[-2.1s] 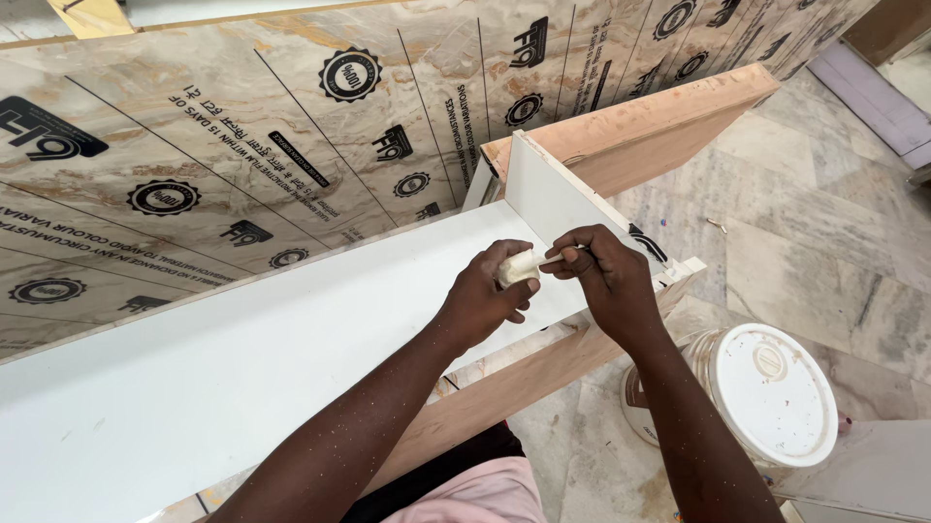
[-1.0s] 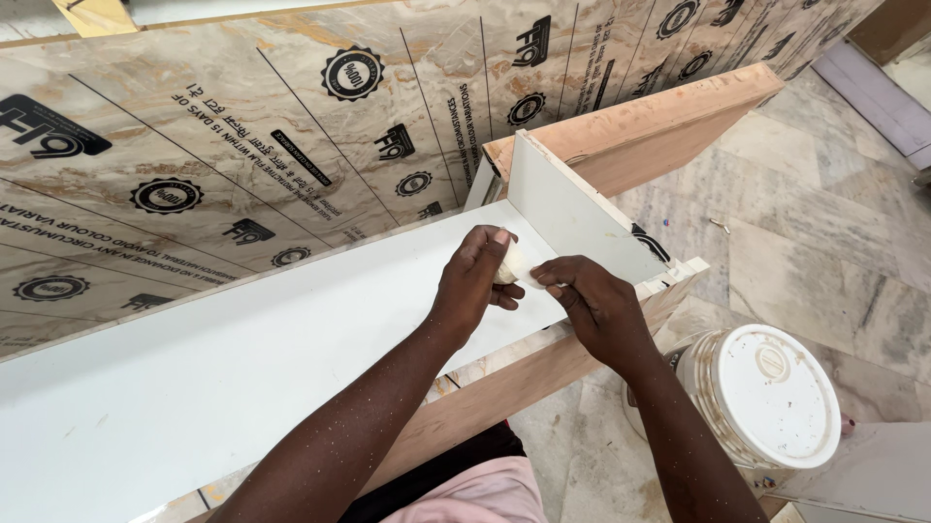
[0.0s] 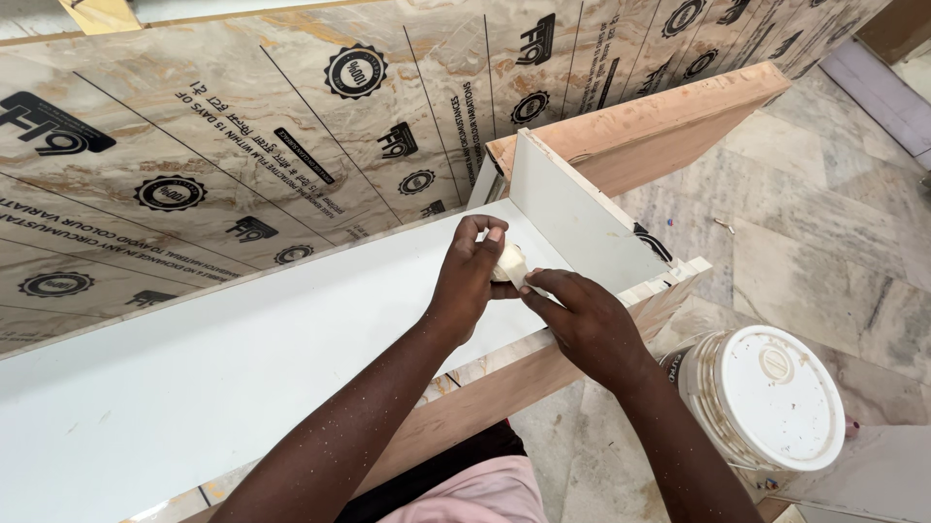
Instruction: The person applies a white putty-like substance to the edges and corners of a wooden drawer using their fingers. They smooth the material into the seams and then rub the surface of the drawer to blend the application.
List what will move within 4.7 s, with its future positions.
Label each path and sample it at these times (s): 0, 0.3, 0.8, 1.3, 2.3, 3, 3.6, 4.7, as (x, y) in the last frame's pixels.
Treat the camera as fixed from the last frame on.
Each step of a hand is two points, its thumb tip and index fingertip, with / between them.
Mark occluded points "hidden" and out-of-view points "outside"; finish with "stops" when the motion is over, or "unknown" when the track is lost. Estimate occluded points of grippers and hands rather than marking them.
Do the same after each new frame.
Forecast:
left hand: (496, 227)/(506, 230) (497, 227)/(509, 233) (492, 217)/(511, 239) (503, 230)/(506, 230) (491, 223)/(524, 262) (461, 207)/(513, 253) (471, 216)/(517, 252) (534, 268)/(521, 256)
right hand: (549, 309)/(525, 288) (538, 309)/(519, 291) (533, 296)/(545, 278) (515, 305)/(535, 293) (506, 295)/(506, 250) (529, 269)/(506, 240) (519, 283)/(509, 254) (618, 342)/(628, 332)

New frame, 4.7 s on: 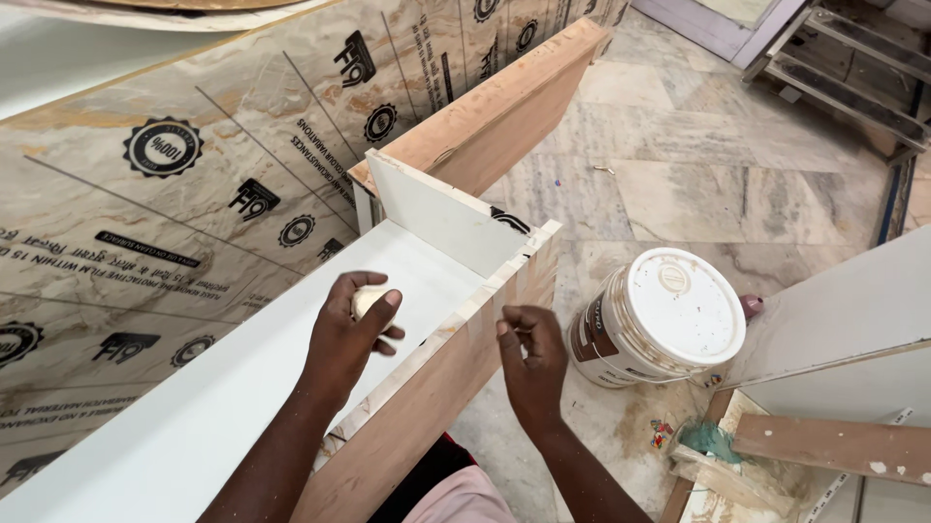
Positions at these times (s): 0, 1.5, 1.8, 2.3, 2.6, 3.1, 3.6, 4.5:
cream-white ball of wadded tape: (371, 302) (400, 320) (401, 320) (401, 320) (400, 317) (406, 322) (408, 319) (413, 312)
left hand: (395, 296)/(385, 288) (433, 322)/(416, 315) (434, 321)/(417, 313) (434, 322)/(415, 311) (433, 320)/(416, 310) (443, 336)/(418, 307) (443, 336)/(419, 306) (418, 337)/(424, 286)
right hand: (502, 326)/(507, 313) (478, 328)/(483, 327) (485, 325)/(486, 327) (478, 325)/(484, 330) (493, 324)/(489, 326) (481, 322)/(469, 306) (475, 302)/(475, 292) (431, 261)/(442, 265)

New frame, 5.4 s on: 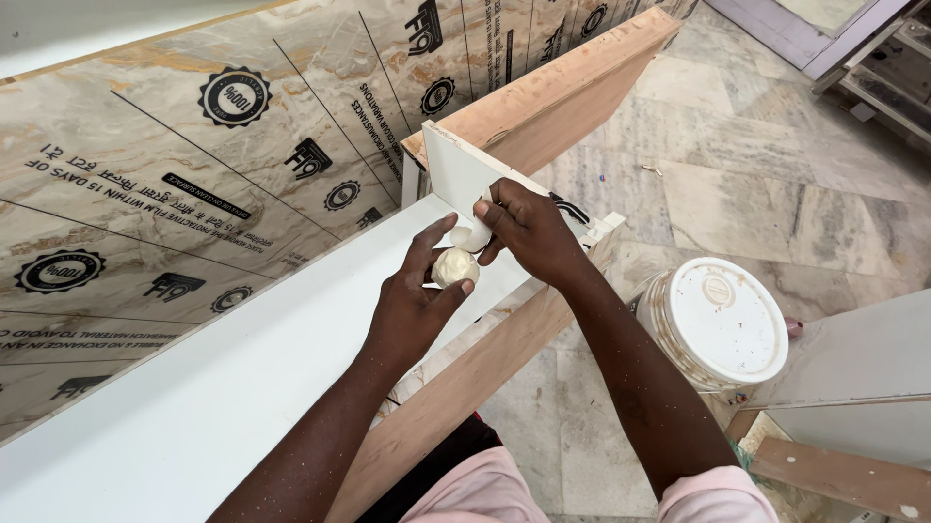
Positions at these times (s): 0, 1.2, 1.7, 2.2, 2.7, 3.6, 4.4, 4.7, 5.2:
cream-white ball of wadded tape: (455, 269) (451, 256) (447, 256) (451, 274) (471, 269) (460, 297) (459, 298) (462, 298) hidden
strip of masking tape: (468, 237) (460, 272) (467, 266) hidden hidden hidden hidden hidden hidden
strip of masking tape: hidden hidden hidden hidden hidden (545, 264) (545, 264) (562, 282) (555, 280)
left hand: (471, 282)/(449, 218) (443, 243)/(452, 255) (442, 239)/(439, 248) (429, 234)/(455, 259) (475, 273)/(480, 233) (468, 272)/(477, 281) (469, 273)/(481, 280) (475, 276)/(483, 281) (480, 282)/(483, 284)
right hand: (480, 203)/(489, 220) (467, 284)/(474, 278) (471, 268)/(480, 263) (439, 294)/(456, 253) (484, 254)/(483, 232) (544, 302)/(549, 294) (546, 302)/(548, 295) (586, 294)/(590, 288) (553, 298)/(570, 278)

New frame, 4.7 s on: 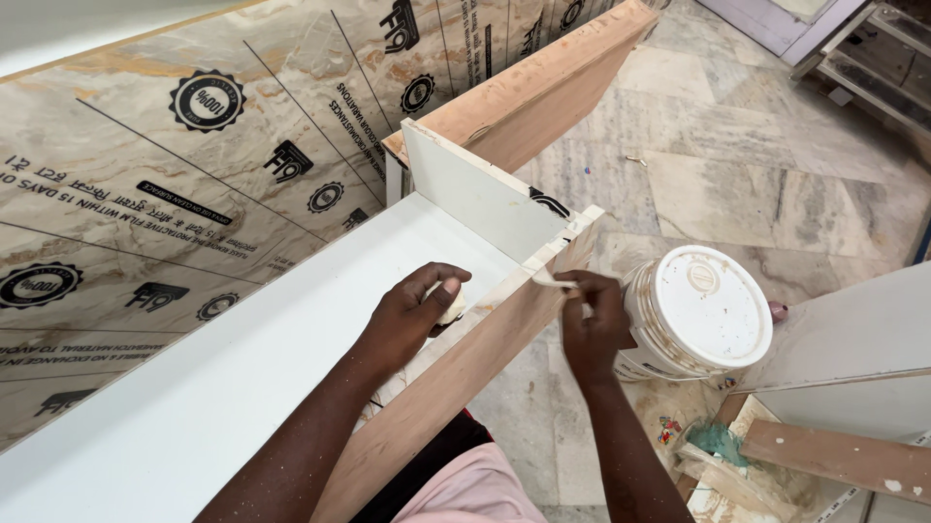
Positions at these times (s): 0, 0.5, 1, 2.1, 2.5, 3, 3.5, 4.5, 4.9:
cream-white ball of wadded tape: (448, 301) hidden hidden (432, 274) (425, 269) (433, 266) (444, 277) (426, 251) (435, 256)
strip of masking tape: (548, 279) (541, 277) (545, 243) (447, 222) (443, 232) (449, 236) (447, 229) (446, 212) (443, 236)
left hand: (459, 278)/(469, 283) (464, 284)/(469, 285) (467, 287)/(471, 288) (454, 284)/(421, 241) (448, 277)/(425, 240) (459, 275)/(426, 252) (448, 256)/(440, 257) (437, 248)/(427, 236) (453, 267)/(438, 236)
right hand: (572, 290)/(576, 284) (539, 296)/(555, 275) (544, 230)/(547, 231) (446, 195)/(449, 197) (436, 206)/(434, 208) (449, 237)/(452, 236) (462, 225)/(456, 227) (443, 258)/(435, 235) (457, 252)/(452, 235)

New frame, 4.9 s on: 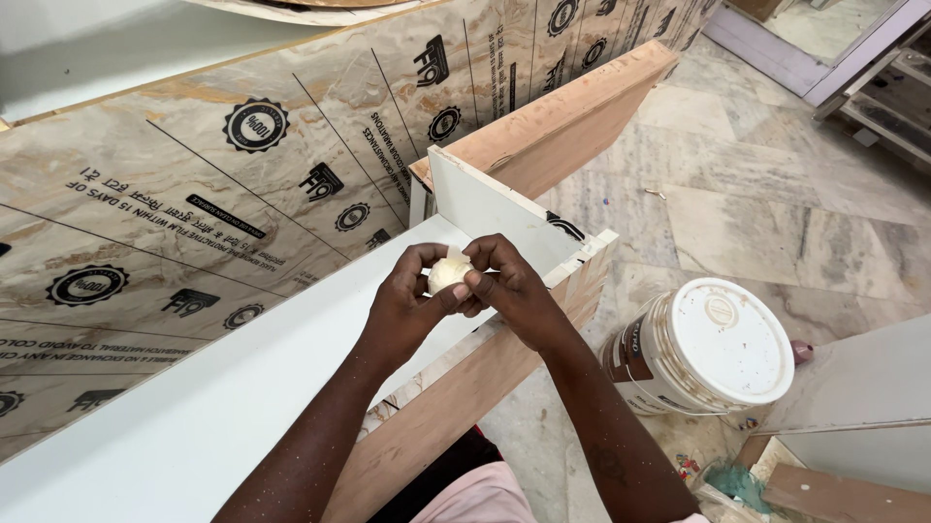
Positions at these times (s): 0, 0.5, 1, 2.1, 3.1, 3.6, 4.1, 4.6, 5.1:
cream-white ball of wadded tape: (448, 276) (443, 302) (478, 243) (528, 263) stops
strip of masking tape: hidden hidden hidden hidden hidden (565, 298) (566, 293) (577, 285) (567, 268)
left hand: (465, 287)/(451, 257) (440, 275)/(456, 286) (507, 244)/(487, 226) (551, 279)/(545, 251) stops
right hand: (470, 273)/(465, 256) (462, 307)/(470, 291) (477, 336)/(491, 302) (561, 316)/(567, 307) (558, 312)/(563, 304) (587, 303)/(593, 294) (572, 301)/(580, 299) (594, 314)/(592, 278) (572, 277)/(575, 270)

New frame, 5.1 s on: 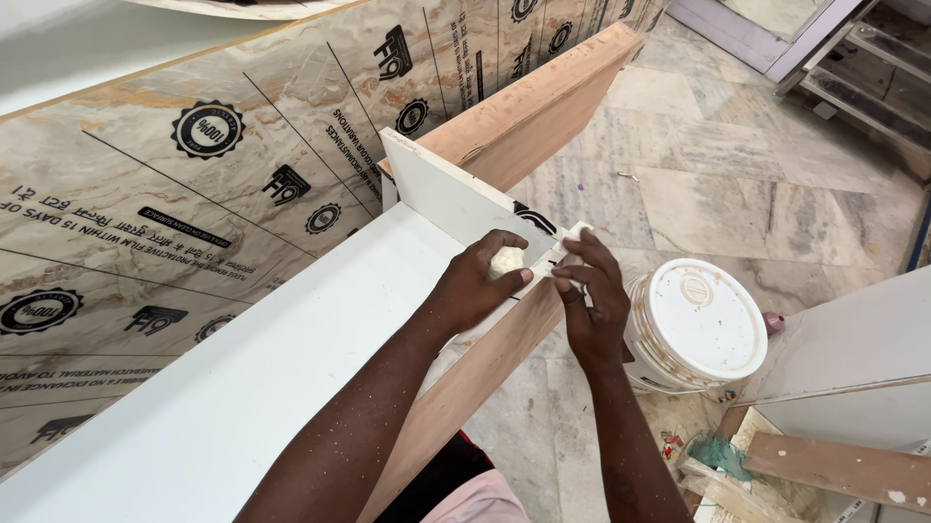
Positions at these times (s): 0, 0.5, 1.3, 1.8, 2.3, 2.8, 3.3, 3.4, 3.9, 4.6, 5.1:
cream-white ball of wadded tape: (506, 263) (487, 240) (479, 242) (476, 233) (466, 232) (469, 226) (478, 224) (475, 222) (472, 224) (479, 246) (498, 273)
strip of masking tape: (550, 267) (531, 230) (502, 175) (495, 203) (494, 208) (482, 202) hidden hidden hidden hidden hidden
left hand: (532, 274)/(521, 250) (510, 248)/(496, 223) (506, 259)/(447, 196) (499, 242)/(469, 191) (494, 235)/(470, 232) (473, 209)/(463, 249) (458, 202)/(473, 215) (450, 203)/(467, 217) (440, 198)/(465, 211) (494, 239)/(505, 238) (520, 269)/(518, 261)
right hand: (556, 276)/(558, 269) (521, 229)/(530, 223) (484, 178)/(500, 181) (486, 193)/(497, 196) (479, 214)/(477, 218) (477, 236)/(468, 206) (479, 232)/(465, 200) (476, 251)/(460, 200) (470, 239)/(459, 205) (588, 248)/(595, 243) (558, 288)/(563, 278)

